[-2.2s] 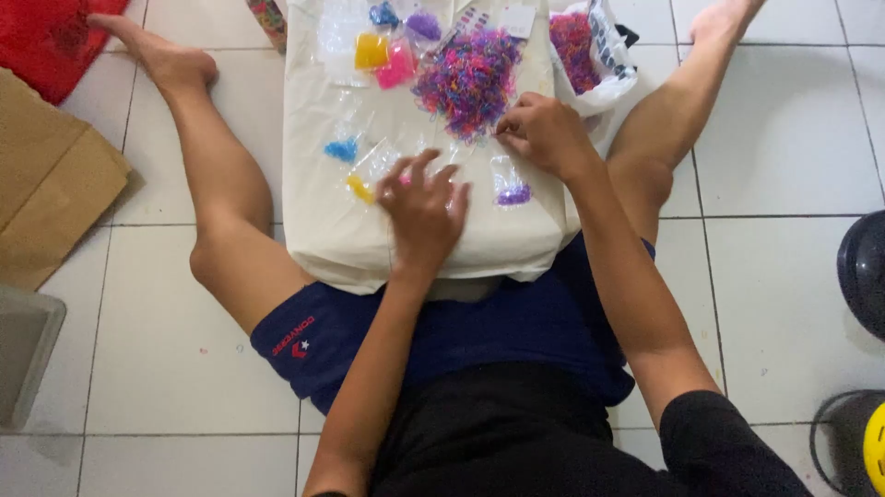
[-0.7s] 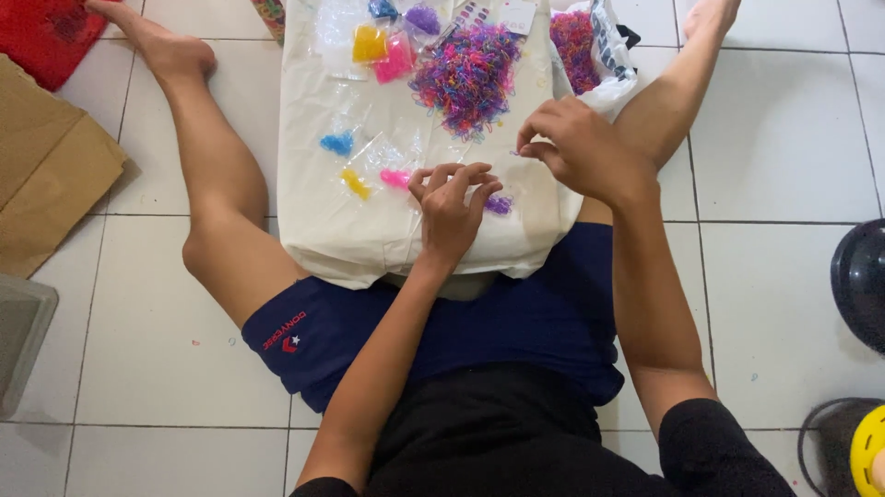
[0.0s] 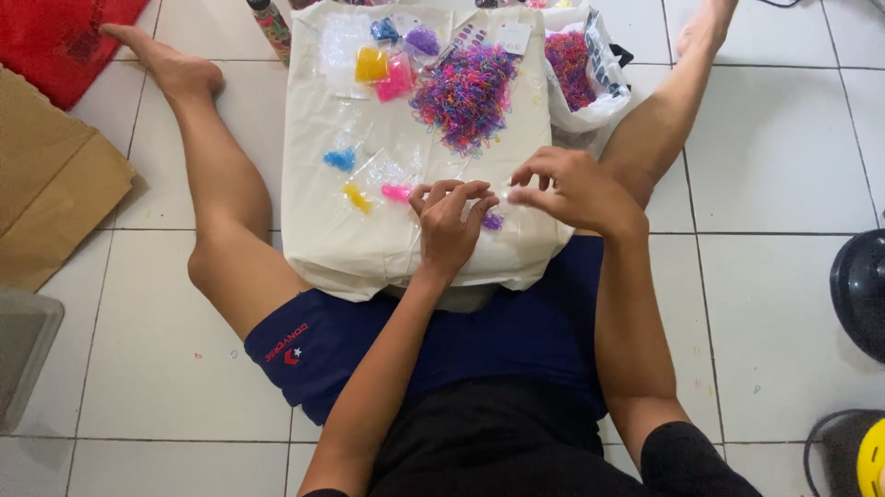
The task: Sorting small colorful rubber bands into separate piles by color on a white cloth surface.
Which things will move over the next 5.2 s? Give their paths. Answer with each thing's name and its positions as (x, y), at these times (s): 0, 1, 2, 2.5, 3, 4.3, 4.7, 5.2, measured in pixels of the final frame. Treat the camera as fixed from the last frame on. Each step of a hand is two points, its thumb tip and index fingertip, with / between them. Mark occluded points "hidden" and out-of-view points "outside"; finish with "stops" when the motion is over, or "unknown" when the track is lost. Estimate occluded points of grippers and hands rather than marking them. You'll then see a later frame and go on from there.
left hand: (493, 192)/(489, 184) (501, 199)/(490, 178) (491, 199)/(484, 183) (489, 204)/(481, 172) (487, 203)/(474, 161) (499, 206)/(487, 181) (485, 206)/(486, 186) (478, 208)/(484, 183)
right hand: (510, 197)/(522, 189) (519, 151)/(511, 155) outside (593, 190)/(631, 163) (575, 253)/(623, 215) (596, 209)/(635, 184) (536, 133)/(540, 121) (501, 128)/(506, 117)

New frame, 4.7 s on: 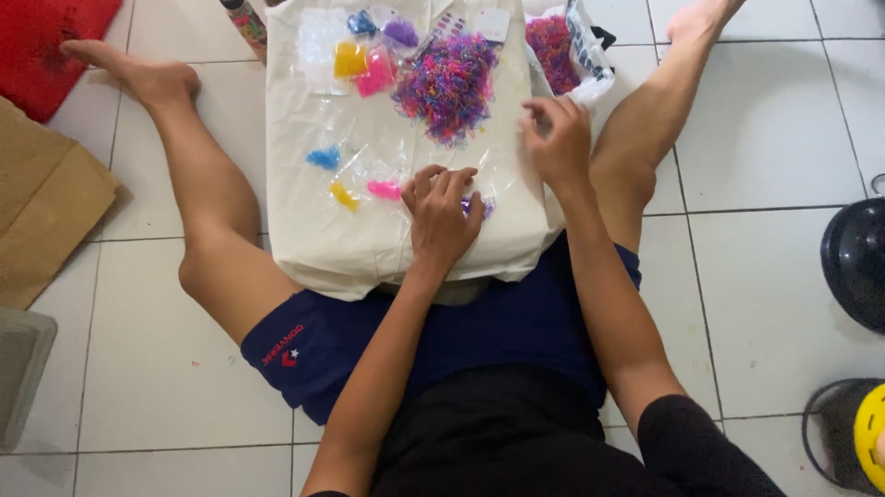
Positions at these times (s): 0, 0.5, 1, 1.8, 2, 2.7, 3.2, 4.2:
left hand: (475, 192)/(475, 172) (468, 194)/(473, 168) (482, 191)/(473, 168) (471, 194)/(471, 171) (473, 193)/(472, 170) (469, 173)/(459, 146) (458, 149)/(451, 135) (472, 113)/(477, 111)
right hand: (522, 115)/(525, 104) (487, 113)/(492, 102) (491, 109)/(493, 106) (489, 113)/(484, 105) (492, 110)/(490, 109) (487, 105)/(489, 107) (486, 112)/(487, 111) (481, 109)/(480, 109)

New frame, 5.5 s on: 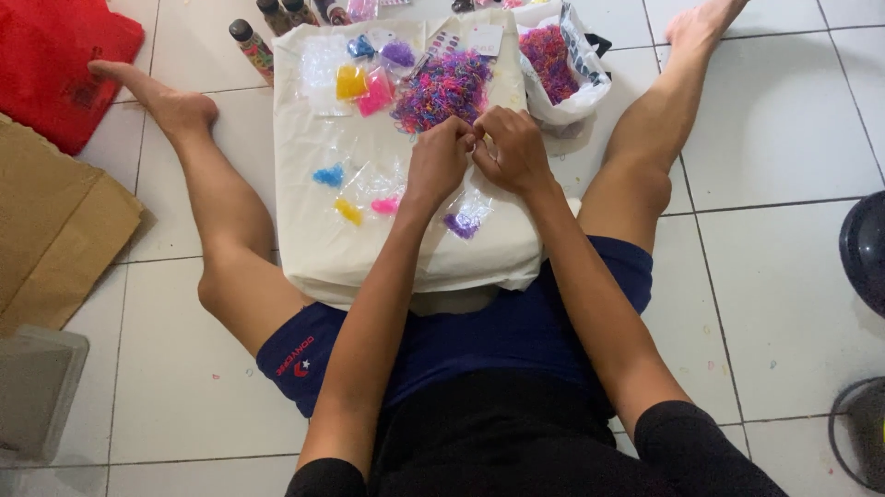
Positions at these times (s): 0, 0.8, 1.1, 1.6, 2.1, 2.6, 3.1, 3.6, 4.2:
small clear bag of purple rubber bands: (465, 220) (465, 220) (465, 220) (465, 220) (465, 220) (465, 220) (465, 220) (465, 220) (482, 203)
left hand: (469, 140)/(472, 141) (437, 120)/(437, 123) (424, 109)/(424, 108) (363, 185)/(341, 149) (187, 110)/(104, 83) (187, 94)/(101, 73) (426, 234)/(399, 201) (419, 208)/(394, 176) (500, 200)/(474, 159)
right hand: (471, 134)/(472, 134) (478, 131)/(481, 130) (477, 140)/(478, 140) (479, 152)/(478, 149) (480, 144)/(479, 143) (486, 144)/(483, 145) (484, 132)/(485, 133) (505, 141)/(503, 140) (515, 165)/(518, 171)

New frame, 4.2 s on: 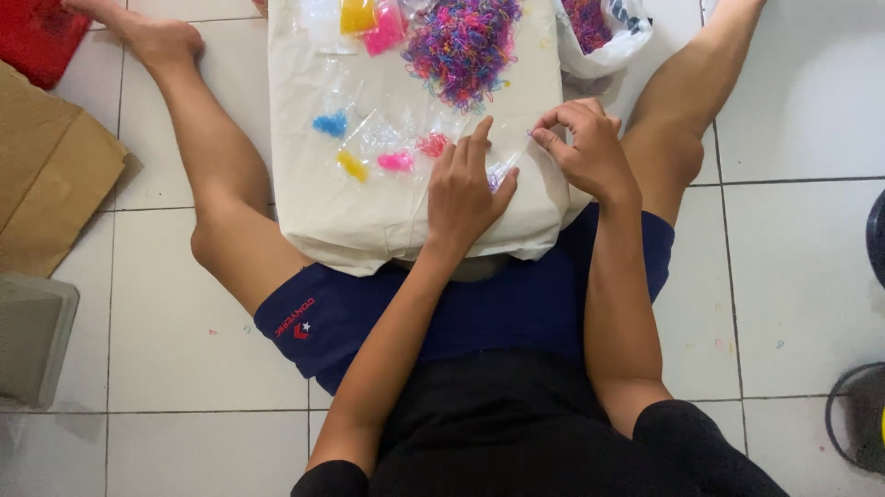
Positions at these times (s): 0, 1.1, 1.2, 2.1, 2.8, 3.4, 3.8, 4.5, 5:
small clear bag of purple rubber bands: (501, 171) (492, 182) (490, 181) (491, 162) (484, 171) (490, 179) (494, 178) (489, 180) (482, 178)
left hand: (515, 165)/(490, 118) (510, 179)/(494, 125) (510, 178)/(492, 124) (489, 182)/(477, 138) (497, 181)/(489, 147) (505, 192)/(482, 133) (486, 196)/(485, 196) (484, 189)/(483, 187) (336, 120)/(316, 100)
right hand: (534, 127)/(536, 133) (525, 134)/(518, 154) (514, 161)/(519, 159) (530, 149)/(532, 141) (499, 184)/(505, 172) (512, 149)/(516, 150) (497, 111)/(499, 91) (481, 109)/(484, 108) (487, 98)/(492, 102)

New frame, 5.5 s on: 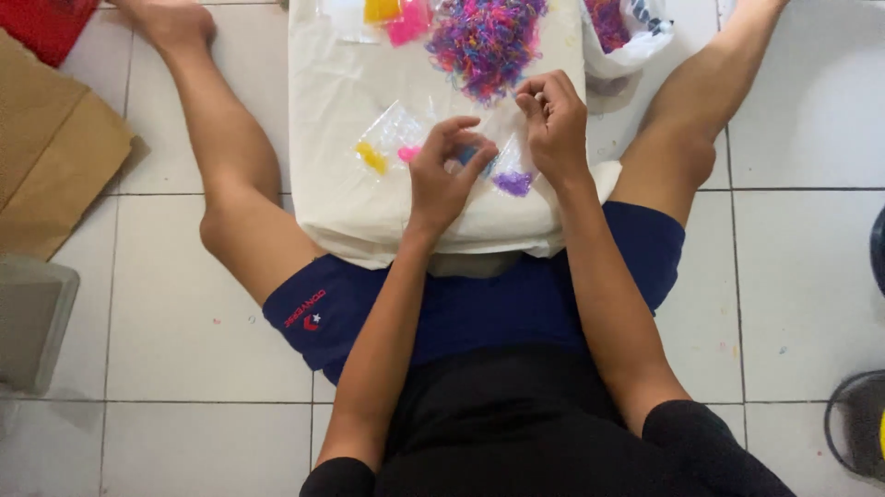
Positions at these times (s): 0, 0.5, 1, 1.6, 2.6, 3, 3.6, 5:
small clear bag of blue rubber bands: (473, 156) (470, 161) (483, 163) (463, 162) (435, 146) (337, 112) (353, 123) (353, 123)
left hand: (493, 156)/(475, 122) (493, 162)/(475, 128) (502, 177)/(483, 134) (491, 166)/(476, 150) (437, 127)/(432, 125) (355, 88)/(334, 71) (447, 135)/(415, 95) (460, 158)/(432, 114)
right hand: (517, 96)/(518, 99) (516, 129)/(520, 124) (509, 143)/(516, 146) (530, 127)/(546, 126) (495, 143)/(515, 111) (501, 135)/(530, 100) (500, 138)/(518, 125) (503, 139)/(533, 100)

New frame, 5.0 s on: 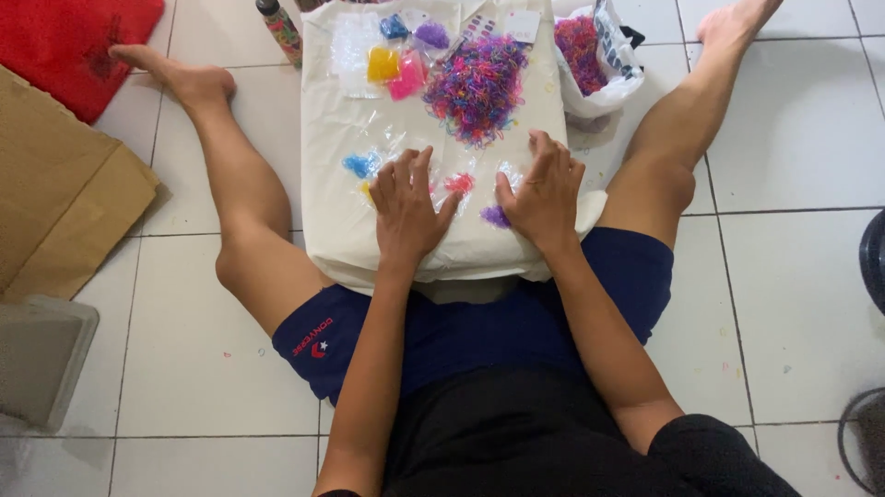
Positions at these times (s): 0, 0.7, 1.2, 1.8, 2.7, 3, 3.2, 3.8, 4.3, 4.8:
left hand: (459, 191)/(431, 152) (455, 192)/(430, 161) (455, 192)/(431, 166) (452, 192)/(432, 176) (439, 192)/(429, 162) (437, 190)/(428, 161) (437, 191)/(428, 161) (440, 191)/(427, 162) (380, 182)/(361, 154) (387, 180)/(369, 171)
right hand: (499, 172)/(524, 136) (500, 174)/(517, 164) (496, 174)/(512, 143) (519, 125)/(523, 127) (552, 100)/(556, 80) (546, 87)/(550, 88) (531, 104)/(535, 105) (521, 120)/(526, 124) (453, 192)/(454, 189) (443, 204)/(449, 202)

